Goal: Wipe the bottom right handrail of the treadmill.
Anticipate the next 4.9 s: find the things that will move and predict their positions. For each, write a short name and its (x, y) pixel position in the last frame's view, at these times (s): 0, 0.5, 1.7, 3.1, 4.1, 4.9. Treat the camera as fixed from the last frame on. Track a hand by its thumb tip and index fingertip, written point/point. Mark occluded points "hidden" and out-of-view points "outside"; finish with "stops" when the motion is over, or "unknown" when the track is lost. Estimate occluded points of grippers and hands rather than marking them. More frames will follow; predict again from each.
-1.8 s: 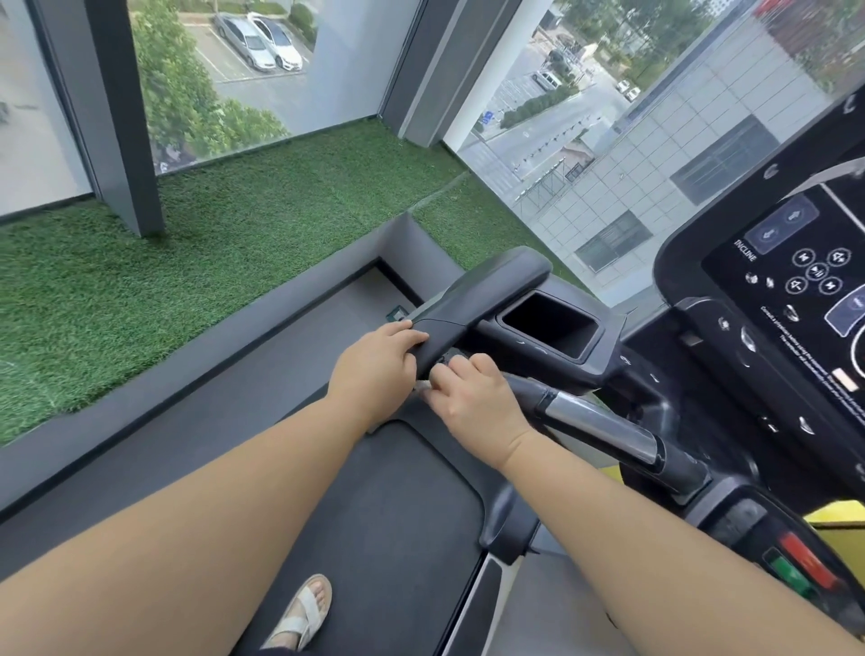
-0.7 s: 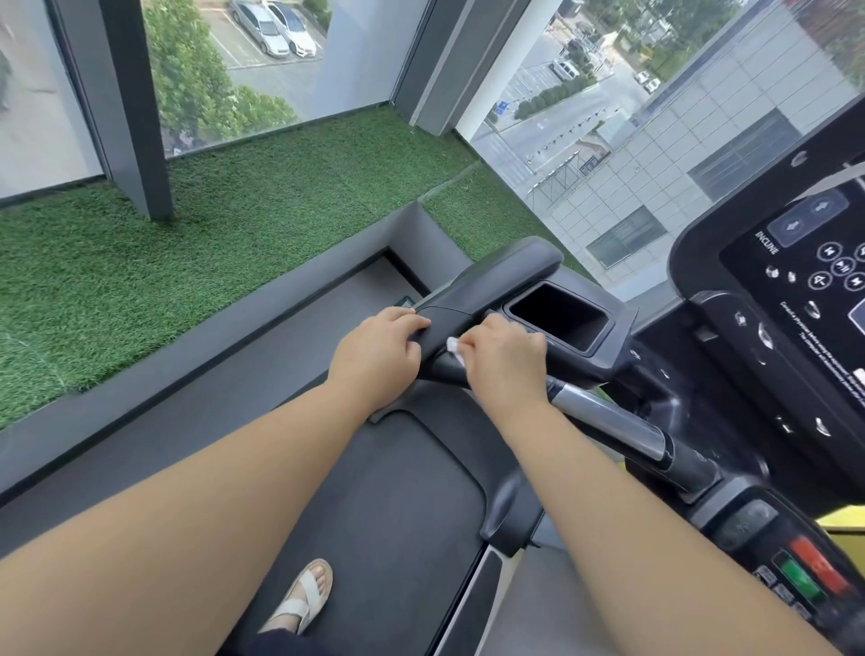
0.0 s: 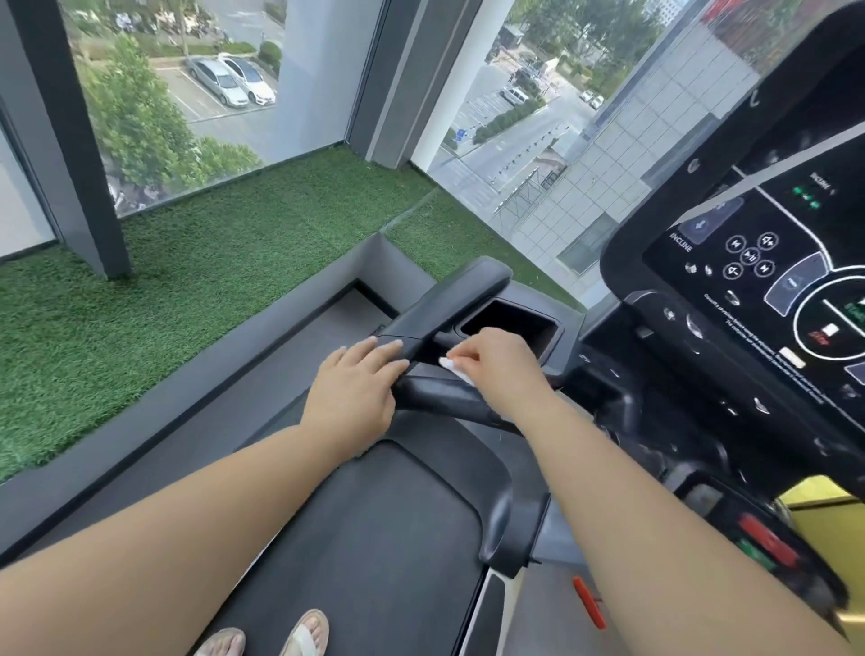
small white wipe: (454, 368) (464, 381) (463, 406) (545, 377) (596, 405) (515, 423)
left hand: (387, 387)/(395, 382) (407, 391)/(410, 386) (396, 382)/(422, 362) (396, 398)/(412, 388) (470, 410)/(495, 373) (458, 412)/(490, 374)
right hand: (459, 353)/(455, 360) (461, 366)/(471, 380) (495, 396)/(484, 413) (550, 375)/(535, 380) (606, 407)/(600, 421) (545, 433)/(524, 436)

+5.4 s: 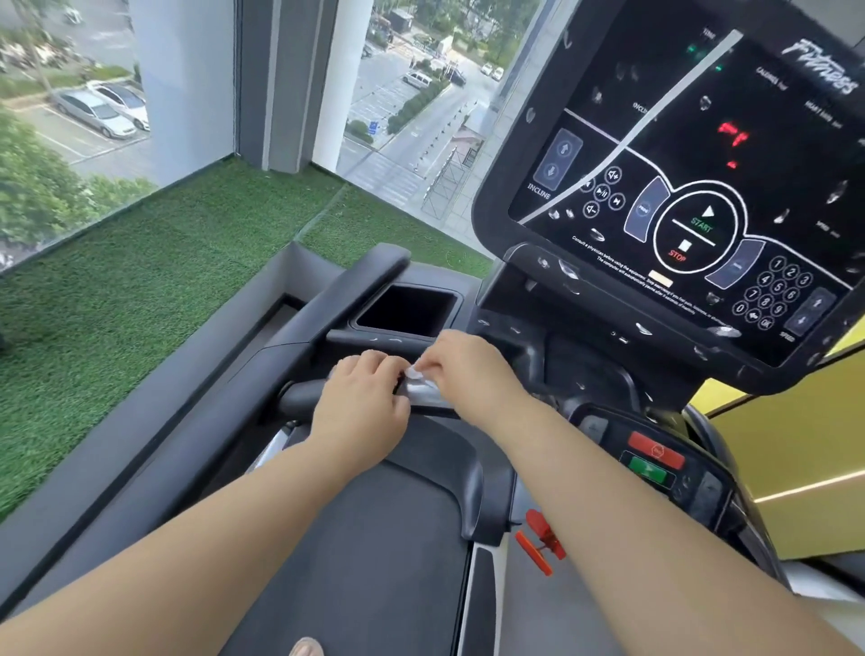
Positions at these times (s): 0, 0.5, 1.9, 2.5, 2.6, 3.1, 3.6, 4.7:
small white wipe: (415, 375) (517, 386) (533, 386) (510, 426) (523, 380) (525, 386) (534, 390) (497, 473)
left hand: (397, 383)/(407, 359) (486, 392)/(488, 374) (467, 412)/(471, 395) (464, 414)/(469, 395) (464, 414)/(469, 394) (463, 415)/(468, 396) (460, 419)/(467, 399) (421, 414)/(441, 359)
right hand: (422, 359)/(408, 361) (517, 370)/(506, 374) (544, 383)/(521, 376) (528, 425)/(513, 431) (538, 399)/(524, 399) (561, 441)/(534, 412) (556, 440)/(533, 409) (503, 476)/(512, 462)

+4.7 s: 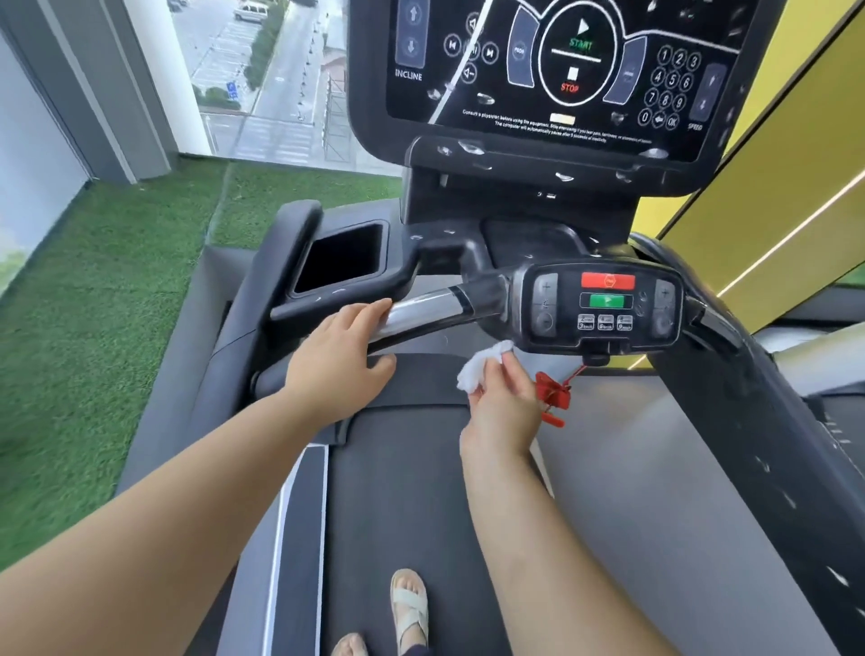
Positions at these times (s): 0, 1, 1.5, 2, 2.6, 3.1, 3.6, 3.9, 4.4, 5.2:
small white wipe: (481, 365) (375, 358) (355, 370) (312, 390) (257, 441) (261, 417) (268, 363) (274, 356) (274, 362) (384, 305)
left hand: (390, 346)/(387, 288) (322, 360)/(325, 312) (306, 373)/(311, 324) (245, 407)/(263, 355) (226, 425)/(232, 380) (223, 413)/(235, 378) (223, 386)/(236, 360) (236, 375)/(243, 351) (238, 344)/(252, 332) (292, 326)/(312, 323)
right hand: (488, 365)/(491, 349) (376, 353)/(383, 346) (358, 379)/(360, 364) (322, 393)/(323, 379) (259, 437)/(245, 446) (254, 430)/(234, 411) (265, 357)/(262, 360) (271, 364)/(274, 362) (277, 359)/(273, 366) (375, 316)/(373, 318)

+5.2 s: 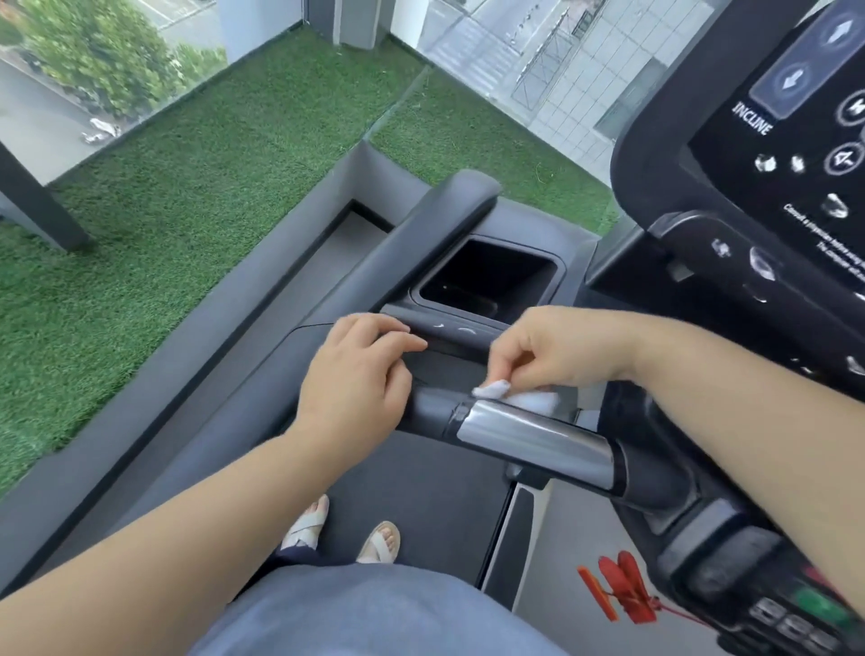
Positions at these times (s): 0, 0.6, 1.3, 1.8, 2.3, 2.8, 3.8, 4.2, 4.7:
small white wipe: (511, 395) (627, 433) (625, 455) (651, 484) (634, 502) (585, 431) (427, 300) (421, 329) (407, 325)
left hand: (396, 355)/(418, 349) (511, 393)/(518, 400) (531, 402)/(534, 409) (528, 402)/(534, 410) (529, 404)/(534, 411) (468, 383)/(483, 384) (353, 327)/(373, 320) stops
right hand: (492, 398)/(489, 406) (608, 426)/(611, 442) (649, 456)/(626, 464) (672, 513)/(654, 538) (666, 519)/(628, 536) (609, 414)/(568, 428) (418, 297)/(417, 295) (431, 339)/(430, 349) (412, 325)/(407, 331)

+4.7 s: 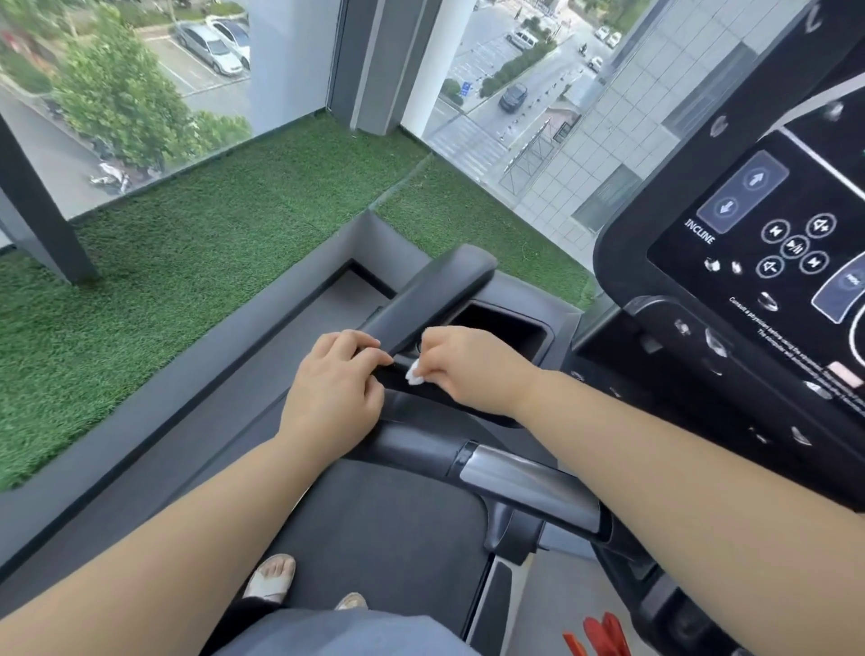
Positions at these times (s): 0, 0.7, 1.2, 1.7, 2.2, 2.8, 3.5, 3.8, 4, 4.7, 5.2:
small white wipe: (415, 373) (443, 378) (436, 372) (425, 371) (413, 356) (460, 360) (497, 390) (528, 416) (553, 381) (527, 375) (546, 361)
left hand: (368, 371)/(384, 366) (369, 373)/(382, 368) (370, 373)/(382, 369) (369, 374)/(381, 372) (371, 373)/(382, 369) (384, 360)/(399, 347) (444, 369)/(461, 356) (446, 370)/(459, 357) (467, 374)/(482, 363) (487, 371)/(500, 363) (498, 375)/(510, 366)
right hand: (420, 374)/(414, 380) (445, 385)/(449, 393) (443, 372)/(451, 383) (431, 378)/(430, 383) (416, 357)/(411, 358) (457, 354)/(449, 350) (503, 390)/(491, 395) (556, 424)/(534, 431) (561, 377)/(543, 376) (535, 378)/(525, 374) (547, 359)/(562, 371)

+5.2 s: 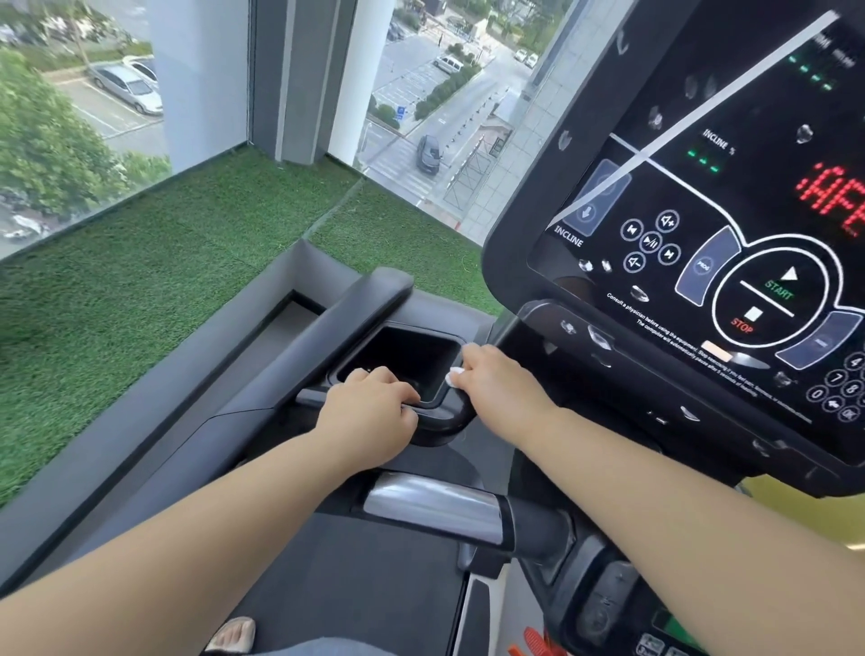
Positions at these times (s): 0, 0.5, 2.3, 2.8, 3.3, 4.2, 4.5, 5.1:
small white wipe: (454, 376) (473, 386) (537, 389) (525, 388) (511, 378) (555, 396) (541, 410) (542, 428)
left hand: (408, 396)/(424, 385) (453, 405)/(456, 391) (463, 412)/(461, 389) (488, 419)/(490, 380) (489, 422)/(486, 387) (490, 425)/(486, 386) (495, 429)/(482, 394) (528, 443)/(536, 398)
right hand: (456, 373)/(470, 384) (488, 379)/(480, 380) (540, 389)/(552, 400) (539, 385)/(529, 386) (543, 436)/(528, 413) (568, 408)/(550, 397) (560, 407)/(536, 404) (556, 433)/(557, 439)

